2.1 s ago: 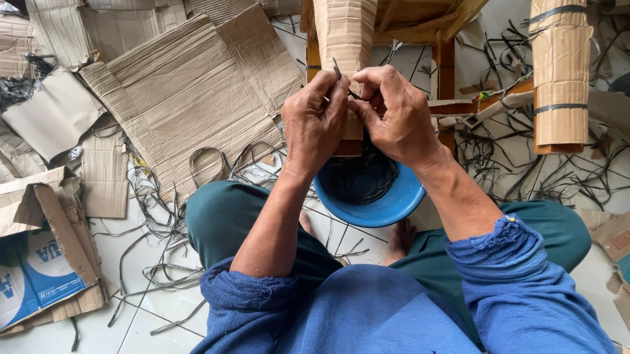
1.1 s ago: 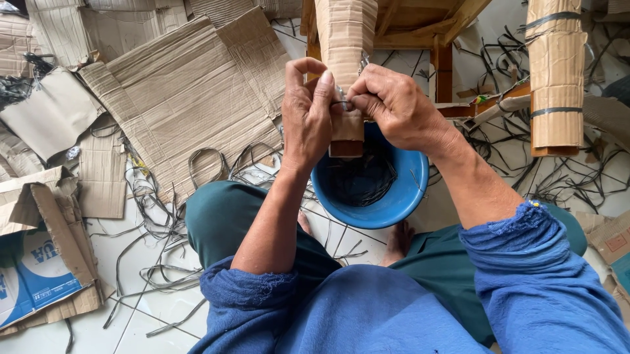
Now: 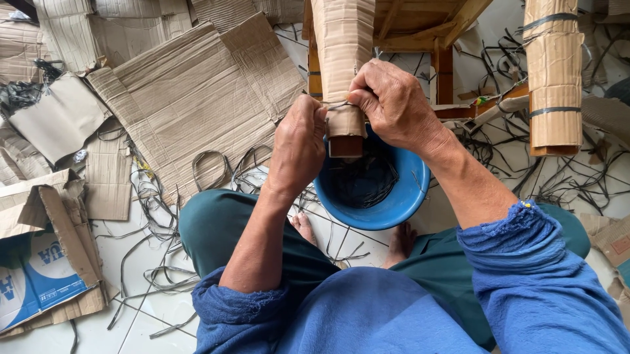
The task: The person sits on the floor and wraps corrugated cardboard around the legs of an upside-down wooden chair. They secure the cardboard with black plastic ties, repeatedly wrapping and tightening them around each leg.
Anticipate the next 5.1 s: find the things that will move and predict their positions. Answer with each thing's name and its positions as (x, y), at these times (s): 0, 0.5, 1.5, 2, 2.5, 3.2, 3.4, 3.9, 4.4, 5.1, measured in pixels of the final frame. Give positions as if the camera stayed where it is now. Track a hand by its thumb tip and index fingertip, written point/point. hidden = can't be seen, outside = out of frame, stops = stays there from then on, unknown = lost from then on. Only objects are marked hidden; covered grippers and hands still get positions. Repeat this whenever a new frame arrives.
black plastic tie: (338, 105) (340, 103) (347, 104) (345, 108) (351, 104) (344, 106) (343, 98) (347, 94) (350, 86) (345, 98)
left hand: (323, 109)/(319, 121) (326, 112)/(320, 120) (328, 91)/(336, 97) (340, 102)/(340, 98) (347, 108)/(342, 108) (333, 115)/(324, 88) (326, 104)/(322, 91) (338, 116)/(336, 97) (334, 88)/(338, 91) (330, 80)/(336, 65)
right hand: (348, 89)/(358, 95) (351, 91)/(359, 98) (361, 105)/(353, 97) (347, 106)/(351, 107) (365, 92)/(352, 95) (353, 101)/(357, 107) (356, 96)/(358, 105) (358, 91)/(356, 101) (362, 90)/(357, 97) (345, 110)/(351, 111)

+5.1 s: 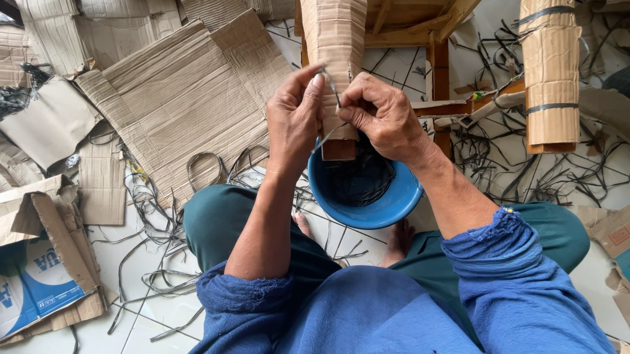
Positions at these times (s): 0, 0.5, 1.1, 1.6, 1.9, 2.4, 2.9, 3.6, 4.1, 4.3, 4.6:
left hand: (321, 80)/(327, 65) (334, 120)/(339, 84) (326, 84)/(335, 88) (318, 82)/(333, 87) (335, 90)/(340, 86) (327, 87)/(330, 106) (323, 77)/(333, 86) (325, 74)/(334, 86) (318, 75)/(311, 74) (320, 100)/(308, 84) (325, 117)/(334, 103)
right hand: (337, 110)/(343, 111) (332, 101)/(336, 105) (348, 121)/(341, 94) (340, 96)/(343, 102) (339, 95)/(347, 100) (335, 95)/(336, 58) (332, 102)/(336, 96) (334, 99)/(338, 91) (338, 102)/(343, 98) (342, 98)/(345, 108) (341, 92)/(342, 105)

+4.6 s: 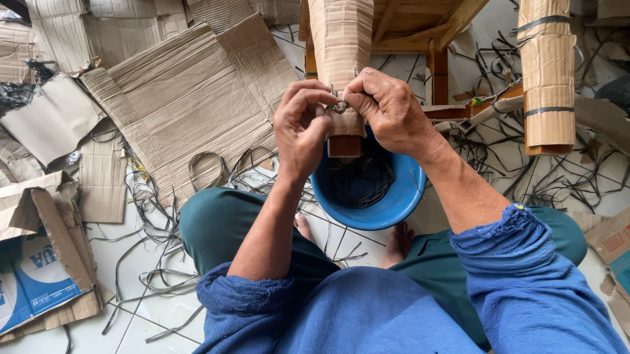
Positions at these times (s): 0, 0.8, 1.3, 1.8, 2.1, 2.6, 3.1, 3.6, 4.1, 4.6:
black plastic tie: (340, 105) (338, 103) (344, 110) (344, 116) (345, 117) (345, 118) (344, 122) (348, 127) (340, 126) (345, 130)
left hand: (329, 116)/(338, 102) (328, 105)/(329, 111) (317, 109)/(322, 120) (316, 119)/(323, 127) (317, 117)/(322, 132) (314, 117)/(321, 128) (316, 122)/(321, 135) (319, 123)/(321, 136) (317, 126)/(319, 142) (313, 126)/(321, 145)
right hand: (345, 91)/(346, 104) (344, 95)/(348, 101) (373, 105)/(376, 119) (368, 116)/(370, 134) (369, 119)/(366, 133) (378, 118)/(369, 131) (375, 125)/(366, 136) (391, 118)/(380, 138) (366, 79)/(359, 106) (376, 106)/(367, 129)

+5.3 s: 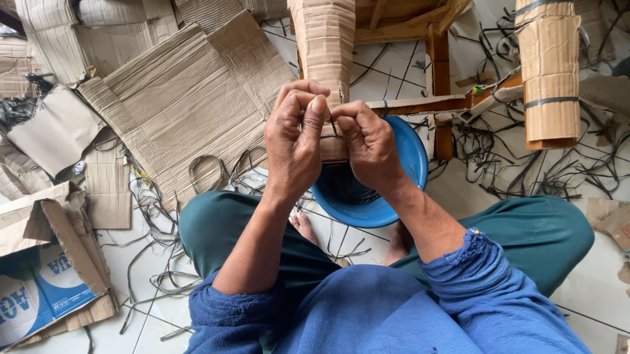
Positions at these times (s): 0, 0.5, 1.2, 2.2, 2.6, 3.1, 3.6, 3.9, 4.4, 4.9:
black plastic tie: (333, 127) (341, 117) (346, 109) (347, 118) (355, 130) (344, 111) (343, 110) (339, 108) (345, 108) (337, 116)
left hand: (319, 97)/(325, 117) (327, 134)/(327, 101) (335, 112)/(337, 116) (339, 109)/(336, 112) (346, 114)/(347, 112) (343, 113)/(349, 110) (344, 110)/(344, 112) (342, 108)/(334, 96) (341, 124)/(330, 91) (339, 127)/(323, 92)
right hand: (343, 116)/(331, 120) (346, 110)/(339, 124) (365, 107)/(352, 109) (370, 105)/(366, 128) (371, 130)/(372, 146) (350, 92)/(352, 90) (344, 121)/(356, 109) (345, 116)/(344, 117) (349, 107)/(353, 109) (343, 119)/(340, 113)

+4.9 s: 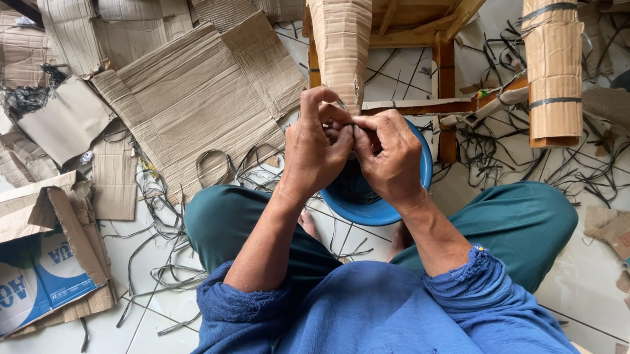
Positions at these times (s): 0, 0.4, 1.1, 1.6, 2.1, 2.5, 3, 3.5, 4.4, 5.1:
black plastic tie: (351, 120) (349, 120) (349, 119) (349, 118) (352, 125) (357, 119) (339, 126) stops
left hand: (349, 132)/(336, 98) (344, 129)/(337, 103) (349, 127)/(350, 117) (349, 122)/(349, 120) (328, 135)/(332, 135) (340, 114)/(331, 102) (340, 37)/(306, 15) (355, 45)/(353, 42) (342, 46)/(339, 49) (342, 47)/(332, 45)
right hand: (354, 125)/(351, 119) (357, 121)/(353, 123) (350, 113)/(342, 121) (350, 112)/(347, 121) (358, 119)/(356, 133) (364, 116)/(361, 130) (347, 50)/(356, 22) (352, 62)/(353, 35) (373, 143)/(368, 151) (384, 168)/(380, 170)

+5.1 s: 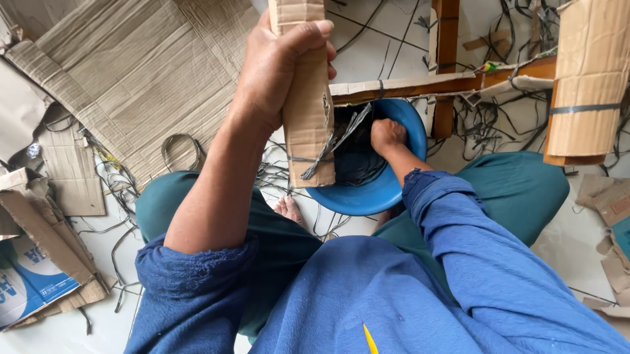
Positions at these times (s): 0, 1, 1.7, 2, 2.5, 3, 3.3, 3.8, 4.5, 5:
black plastic tie: hidden (388, 125) (391, 153) (391, 153) (376, 142) (382, 119) (427, 109) (444, 40) (313, 29) (317, 32)
left hand: (329, 29)/(314, 19) (335, 29)/(316, 23) (337, 32)/(319, 20) (338, 30)/(319, 26) (335, 43)/(330, 45) (340, 27)/(328, 26) (340, 21)/(320, 12) (340, 21)/(324, 12) outside/(324, 25) (295, 27)/(326, 70)
right hand: (381, 136)/(378, 139) (404, 138)/(377, 118) (397, 112)/(389, 109) (389, 116)/(378, 117) (379, 147)/(375, 132) (384, 129)/(397, 139) (427, 98)/(418, 113) (447, 62)/(424, 66) (351, 30)/(343, 32) (339, 46)/(323, 29)

